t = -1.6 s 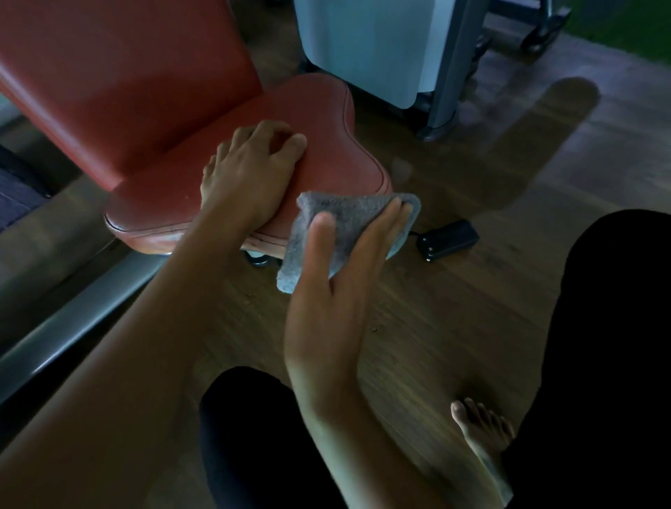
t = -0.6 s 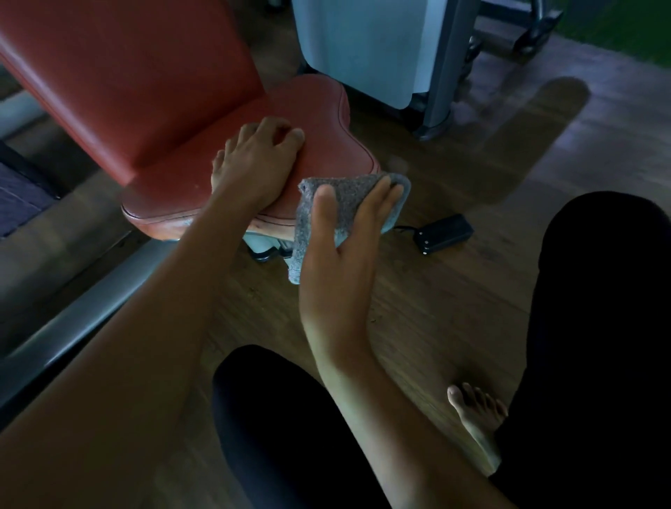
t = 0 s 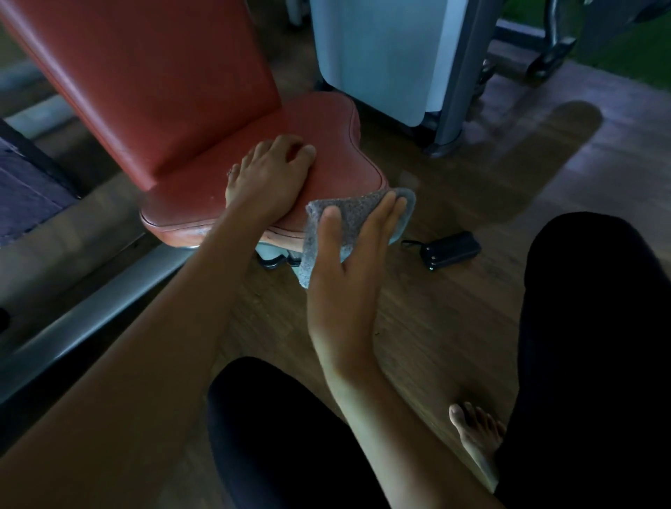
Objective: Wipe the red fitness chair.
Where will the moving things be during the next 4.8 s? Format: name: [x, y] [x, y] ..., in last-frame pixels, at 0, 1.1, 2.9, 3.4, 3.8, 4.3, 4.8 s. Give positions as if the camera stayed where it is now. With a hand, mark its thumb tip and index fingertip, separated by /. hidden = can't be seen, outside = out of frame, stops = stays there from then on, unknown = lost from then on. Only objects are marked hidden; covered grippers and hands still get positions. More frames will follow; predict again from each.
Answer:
grey cleaning cloth: [352, 226] [376, 204] [371, 191] [352, 158] [356, 145] [360, 130] [349, 126]
left hand: [311, 143]/[302, 135] [318, 135]/[304, 128] [330, 107]/[317, 102] [316, 102]/[314, 102] [321, 105]/[305, 90] [320, 97]/[305, 88] [322, 96]/[304, 89]
right hand: [330, 210]/[393, 190] [371, 169]/[367, 152] [352, 140]/[350, 133] [343, 135]/[357, 126] unknown

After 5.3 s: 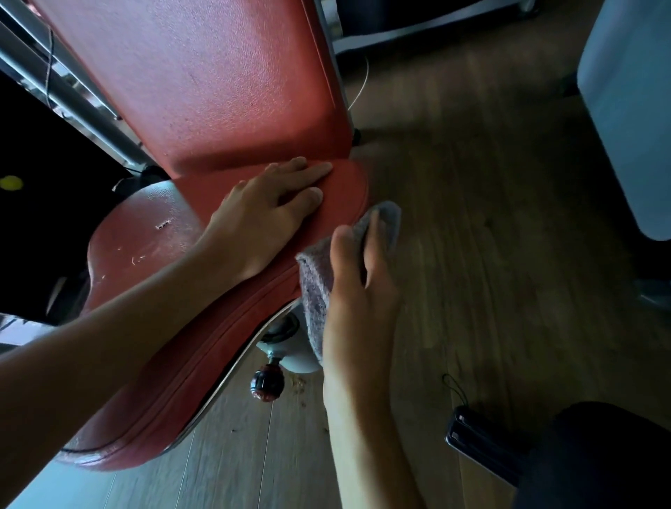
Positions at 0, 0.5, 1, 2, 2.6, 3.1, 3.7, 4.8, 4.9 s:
grey cleaning cloth: [341, 262] [351, 242] [350, 240] [229, 234] [190, 256] [188, 255] [74, 308] hidden hidden
left hand: [321, 187]/[333, 155] [319, 186]/[333, 153] [314, 183]/[322, 156] [140, 221]/[168, 203] [127, 233]/[169, 202] [145, 230]/[165, 204] [5, 281]/[70, 239] unknown
right hand: [343, 232]/[378, 204] [344, 201]/[375, 178] [346, 187]/[374, 174] [159, 239]/[205, 195] [122, 260]/[165, 209] [138, 247]/[157, 214] [40, 279]/[92, 237] unknown

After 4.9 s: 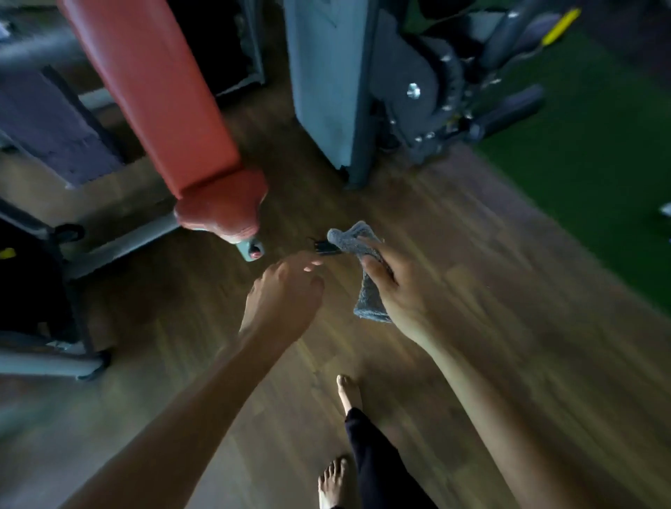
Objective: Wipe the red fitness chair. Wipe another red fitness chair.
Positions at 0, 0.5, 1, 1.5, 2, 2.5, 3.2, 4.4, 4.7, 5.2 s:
grey cleaning cloth: [365, 270] outside outside outside outside outside outside outside outside outside
left hand: [314, 278]/[328, 258] [626, 282]/[624, 270] outside outside outside outside outside outside outside outside
right hand: [367, 256]/[360, 237] outside outside outside outside outside outside outside outside outside

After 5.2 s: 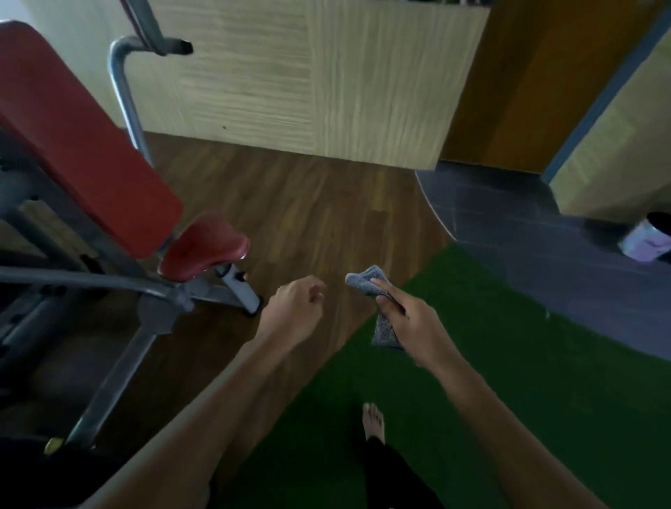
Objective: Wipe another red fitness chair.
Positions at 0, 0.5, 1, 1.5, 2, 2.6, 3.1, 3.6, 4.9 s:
grey cleaning cloth: [380, 302] [269, 188] [233, 223] [230, 233] [225, 233] [226, 233] [221, 230] [219, 228] [215, 224]
left hand: [316, 293]/[327, 286] [235, 201]/[241, 198] [219, 239]/[218, 237] [207, 249]/[195, 254] [198, 248]/[184, 254] stops
right hand: [379, 295]/[373, 275] [267, 183]/[256, 178] [234, 221]/[227, 221] [229, 240]/[223, 236] [223, 241]/[215, 238] [224, 240]/[216, 237] [216, 237]/[210, 234] [213, 235]/[208, 232] [208, 230]/[203, 226]

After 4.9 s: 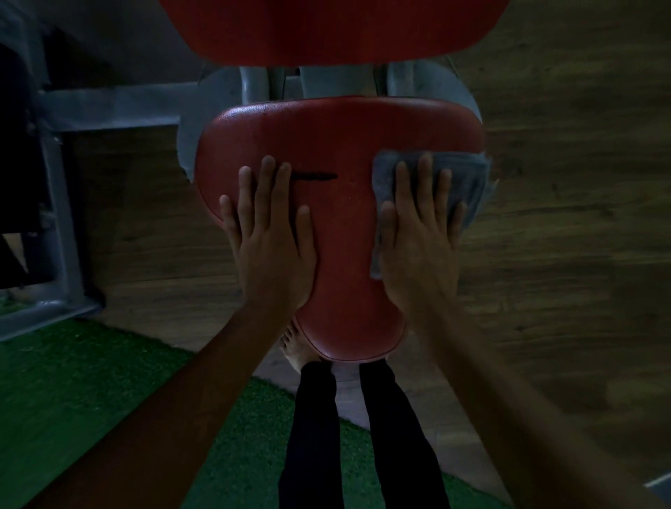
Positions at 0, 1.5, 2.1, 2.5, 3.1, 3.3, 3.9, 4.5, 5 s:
grey cleaning cloth: [428, 208] [423, 155] [392, 225] [386, 230] [349, 231] [349, 264] [356, 257] [339, 248] [328, 231]
left hand: [298, 203]/[275, 163] [299, 204]/[277, 162] [298, 203]/[275, 162] [414, 224]/[394, 190] [381, 228]/[332, 179] [383, 261]/[335, 213] [391, 253]/[341, 207] [372, 247]/[324, 198] [361, 228]/[309, 183]
right hand: [393, 203]/[410, 163] [379, 143]/[390, 100] [346, 226]/[360, 181] [458, 147]/[442, 131] [413, 148]/[413, 118] [411, 146]/[412, 113] [412, 147]/[414, 109] [413, 151]/[416, 114] [412, 150]/[419, 113]

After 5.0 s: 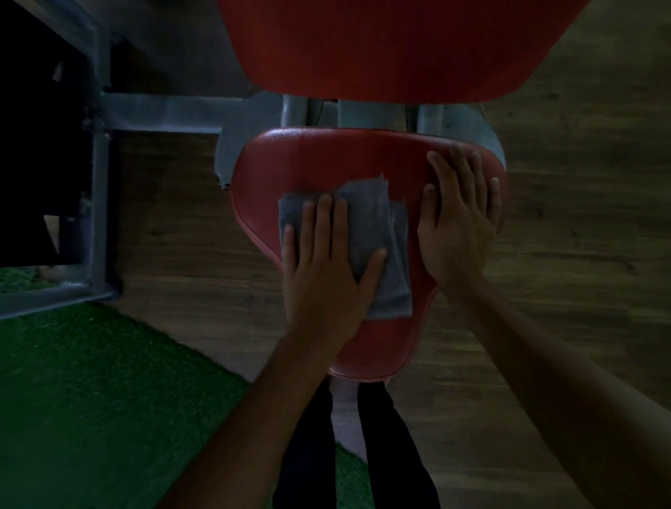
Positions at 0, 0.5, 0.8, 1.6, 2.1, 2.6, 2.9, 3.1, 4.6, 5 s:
grey cleaning cloth: [346, 250] [339, 275] [338, 264] [326, 209] [346, 203] [338, 192] [332, 224] [296, 186] [256, 184] [263, 177]
left hand: [377, 251]/[334, 203] [373, 276]/[324, 231] [373, 267]/[324, 221] [356, 212]/[307, 169] [375, 204]/[343, 154] [358, 197]/[337, 144] [357, 227]/[327, 173] [323, 186]/[288, 138] [241, 183]/[259, 152] [241, 168]/[264, 154]
right hand: [434, 185]/[444, 151] [434, 183]/[443, 151] [435, 183]/[443, 150] [427, 184]/[436, 150] [428, 185]/[436, 151] [429, 186]/[437, 151] [430, 185]/[438, 152] [426, 184]/[434, 151] [335, 201]/[366, 184] [322, 205]/[346, 190]

